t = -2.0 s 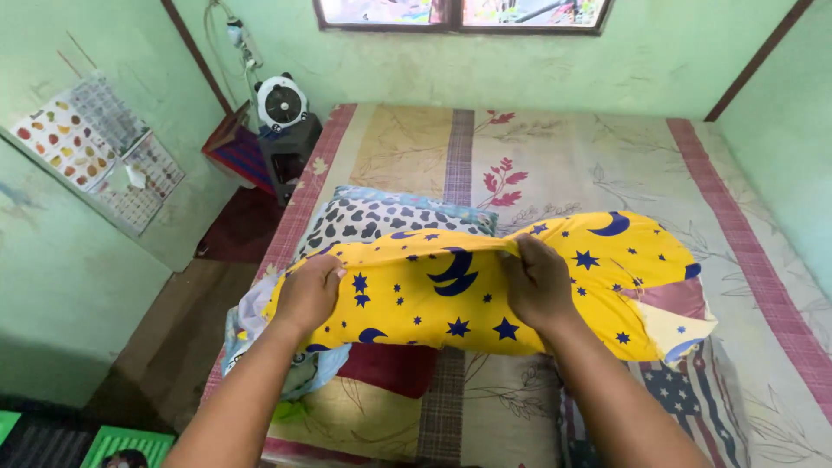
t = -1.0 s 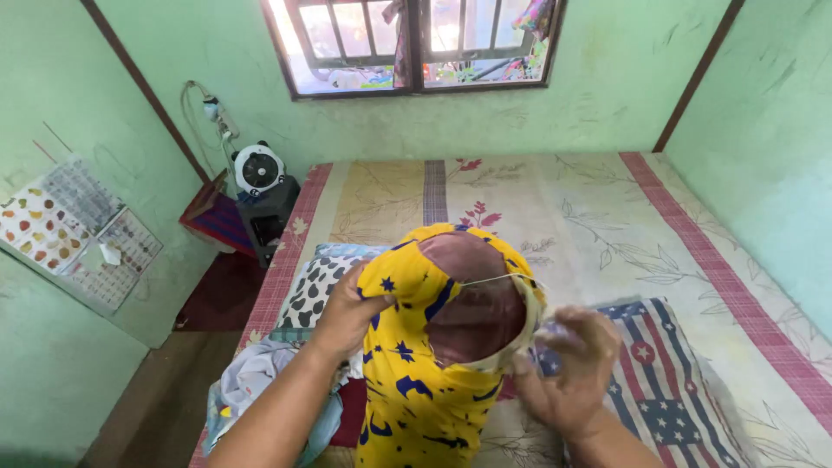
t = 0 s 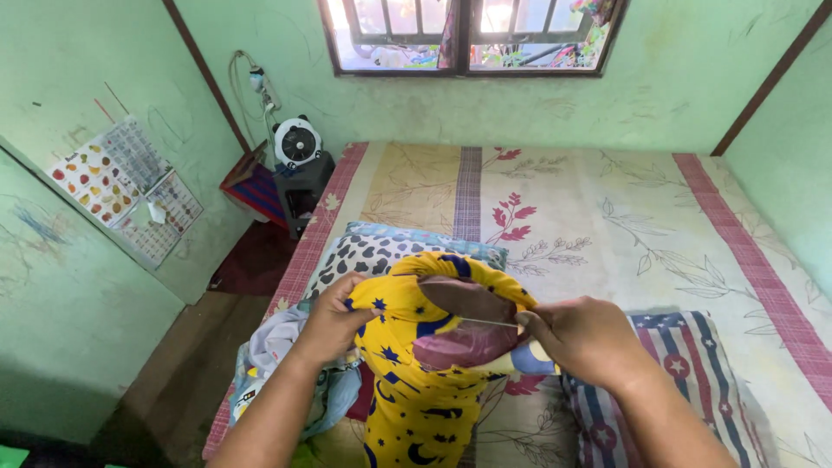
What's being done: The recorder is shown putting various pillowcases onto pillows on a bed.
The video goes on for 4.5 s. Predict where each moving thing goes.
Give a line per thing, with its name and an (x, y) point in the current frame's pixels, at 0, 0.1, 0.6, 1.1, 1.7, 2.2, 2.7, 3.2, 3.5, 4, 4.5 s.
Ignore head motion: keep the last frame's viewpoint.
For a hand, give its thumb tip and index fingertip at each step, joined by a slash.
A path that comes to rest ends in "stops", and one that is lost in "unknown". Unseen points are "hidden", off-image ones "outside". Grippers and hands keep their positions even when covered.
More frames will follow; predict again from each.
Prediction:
yellow moon-and-star pillowcase: (419, 390) (418, 392) (426, 388) (423, 415) (411, 419) (409, 397) (389, 415) (412, 433) (431, 432) (416, 419) (390, 402)
pink bolster pillow: (468, 325) (478, 327) (456, 312) (447, 345) (461, 336) (425, 297) (442, 345) (469, 326) (456, 320) (435, 334) (378, 286)
left hand: (378, 310)/(378, 290) (387, 321)/(390, 301) (417, 355)/(409, 308) (406, 350)/(398, 352) (413, 313)/(420, 302) (361, 275)/(377, 267) (412, 334)/(420, 319) (420, 396)/(411, 365) (434, 395)/(427, 382) (421, 302)/(424, 282) (329, 228)/(333, 216)
right hand: (518, 319)/(530, 325) (524, 320)/(532, 316) (462, 376)/(460, 287) (482, 334)/(468, 315) (492, 355)/(503, 298) (480, 359)/(479, 329) (463, 366)/(458, 280) (494, 283)/(482, 262) (479, 278)/(470, 267) (460, 318)/(458, 285) (435, 388)/(425, 364)

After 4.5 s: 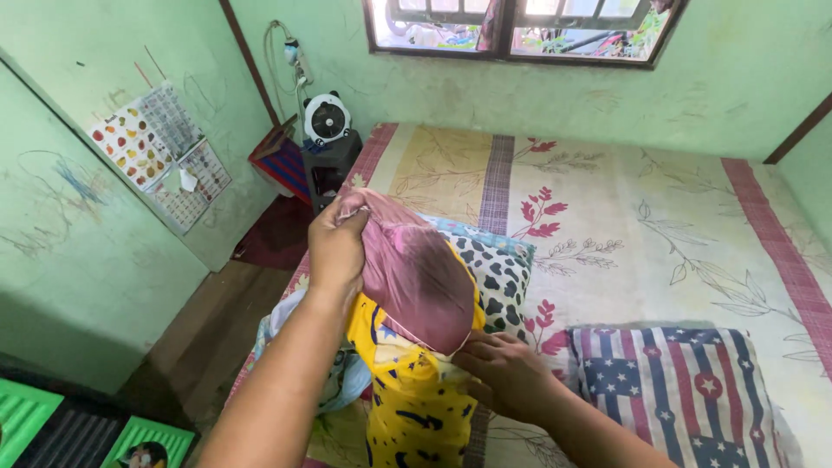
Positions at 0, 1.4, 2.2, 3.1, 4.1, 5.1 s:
yellow moon-and-star pillowcase: (419, 396) (475, 433) (537, 438) (495, 422) (490, 426) outside
pink bolster pillow: (416, 276) (537, 315) (546, 332) (481, 293) (562, 282) (591, 341)
left hand: (369, 211)/(374, 198) (416, 315)/(420, 316) (491, 335)/(480, 282) (423, 250)/(422, 232) (428, 360)/(439, 350) (504, 351)/(517, 367)
right hand: (466, 387)/(458, 361) (591, 289)/(583, 253) (594, 298)/(589, 273) (560, 356)/(559, 355) (593, 294)/(579, 272) (658, 299)/(642, 279)

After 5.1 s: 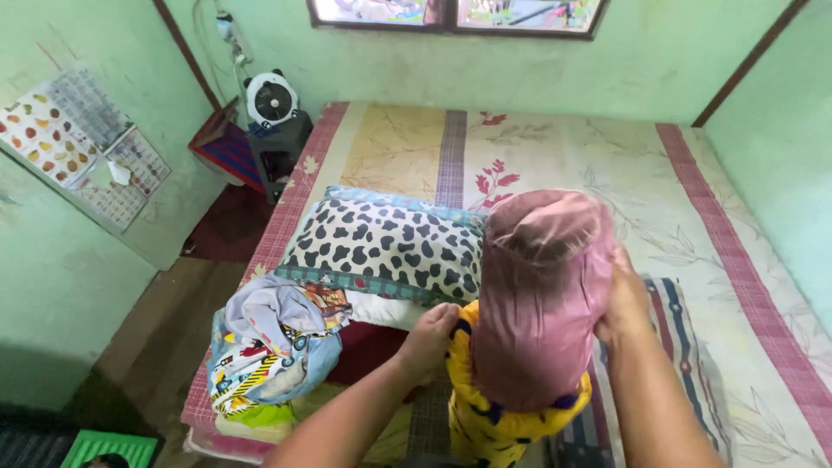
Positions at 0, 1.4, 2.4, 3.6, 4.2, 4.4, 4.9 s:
yellow moon-and-star pillowcase: (494, 423) (545, 445) (503, 368) (560, 448) (427, 404) (398, 384) (481, 359)
pink bolster pillow: (539, 299) (600, 339) (594, 239) (709, 242) (618, 356) (598, 373) (663, 390)
left hand: (464, 316)/(476, 329) (524, 330)/(535, 333) (574, 382)/(570, 358) (484, 342)/(497, 352) (526, 322)/(521, 343) (511, 319)/(502, 337) (330, 365)/(335, 373)
right hand: (594, 255)/(581, 240) (629, 325)/(667, 286) (616, 219)/(648, 204) outside (573, 390)/(579, 325) (517, 401)/(520, 350) (547, 343)/(540, 326)

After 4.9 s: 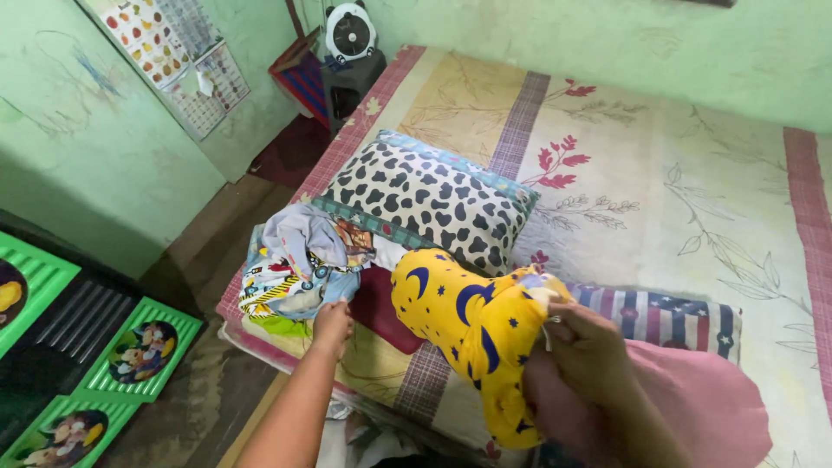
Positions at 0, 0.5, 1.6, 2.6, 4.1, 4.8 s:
yellow moon-and-star pillowcase: (474, 325) (492, 293) (522, 316) (467, 291) (394, 282) (339, 317)
pink bolster pillow: (657, 406) (630, 389) (702, 402) (598, 381) (503, 316) (449, 316)
left hand: (346, 296)/(349, 305) (347, 218)/(363, 227) (499, 318)/(492, 265) (527, 284)/(532, 280) (421, 321)/(415, 290) (415, 268)/(412, 278)
right hand: (547, 327)/(545, 308) (628, 308)/(644, 287) (615, 316)/(634, 302) (577, 295)/(601, 279) (479, 305)/(457, 286) (446, 339)/(435, 282)

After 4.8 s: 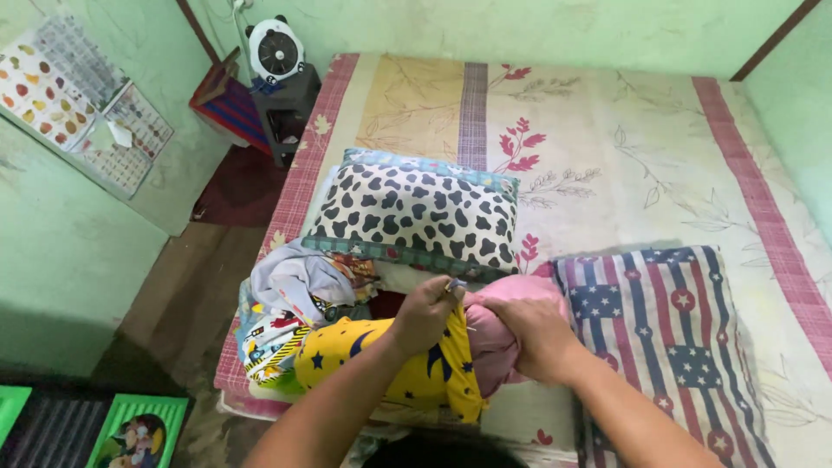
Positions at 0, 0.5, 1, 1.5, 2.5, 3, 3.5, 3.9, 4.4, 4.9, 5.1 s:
yellow moon-and-star pillowcase: (390, 364) (499, 330) (518, 247) (462, 264) (492, 316) (437, 276) (431, 281) (452, 299) (471, 298) (415, 279) (394, 282)
pink bolster pillow: (510, 331) (625, 306) (740, 302) (736, 300) (654, 364) (557, 333) (556, 348) (595, 352) (639, 352) (641, 352) (625, 348)
left hand: (455, 290)/(454, 301) (356, 294)/(357, 302) (297, 214)/(309, 211) (216, 161)/(234, 170) (524, 264)/(533, 258) (515, 256)/(521, 238) (468, 351)/(465, 348) (395, 274)/(368, 248) (361, 260)/(369, 267) (247, 198)/(226, 221) (227, 203)/(210, 226)
right hand: (512, 355)/(485, 300) (640, 318)/(648, 277) (752, 289)/(783, 262) (777, 297)/(790, 265) (644, 323)/(642, 284) (550, 292)/(547, 257) (543, 299)/(533, 280) (593, 307)/(580, 281) (658, 306)/(652, 272) (708, 345)/(695, 314) (704, 346)/(692, 309)

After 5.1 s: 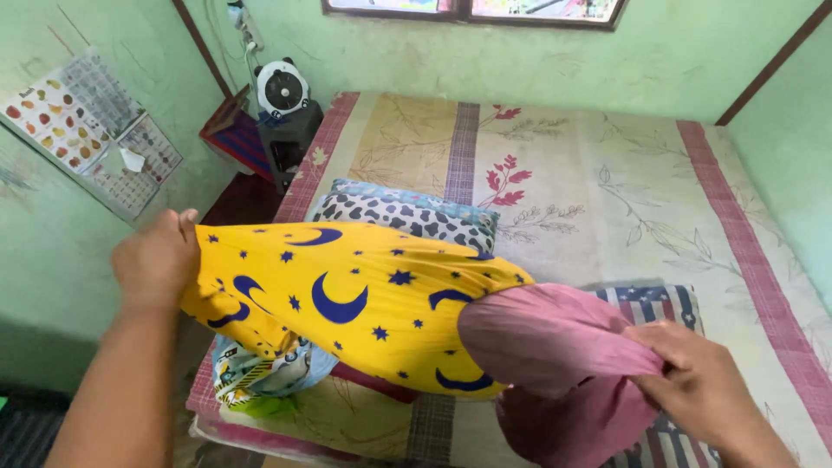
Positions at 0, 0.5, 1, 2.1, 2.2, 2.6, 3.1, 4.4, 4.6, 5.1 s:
yellow moon-and-star pillowcase: (358, 299) (387, 383) (379, 360) (353, 398) (355, 394) (338, 392) (353, 410) (382, 426) (394, 427) (396, 427)
pink bolster pillow: (566, 371) (531, 369) (507, 377) (488, 367) (486, 374) (457, 386) (472, 373) (494, 364) (499, 350) (511, 351)
left hand: (199, 217)/(182, 238) (446, 308)/(447, 299) (478, 346)/(469, 346) (430, 415)/(437, 407) (427, 404)/(438, 400) (417, 372)/(416, 366) (419, 411)/(411, 407) (403, 379)/(402, 372) (402, 368)/(404, 359) (428, 362)/(426, 351)
right hand: (639, 370)/(627, 333) (532, 365)/(519, 340) (501, 390)/(492, 317) (416, 394)/(431, 391) (416, 383)/(434, 378) (435, 396)/(443, 372) (429, 411)/(429, 405) (492, 400)/(494, 377) (508, 354)/(507, 340) (520, 380)/(516, 356)

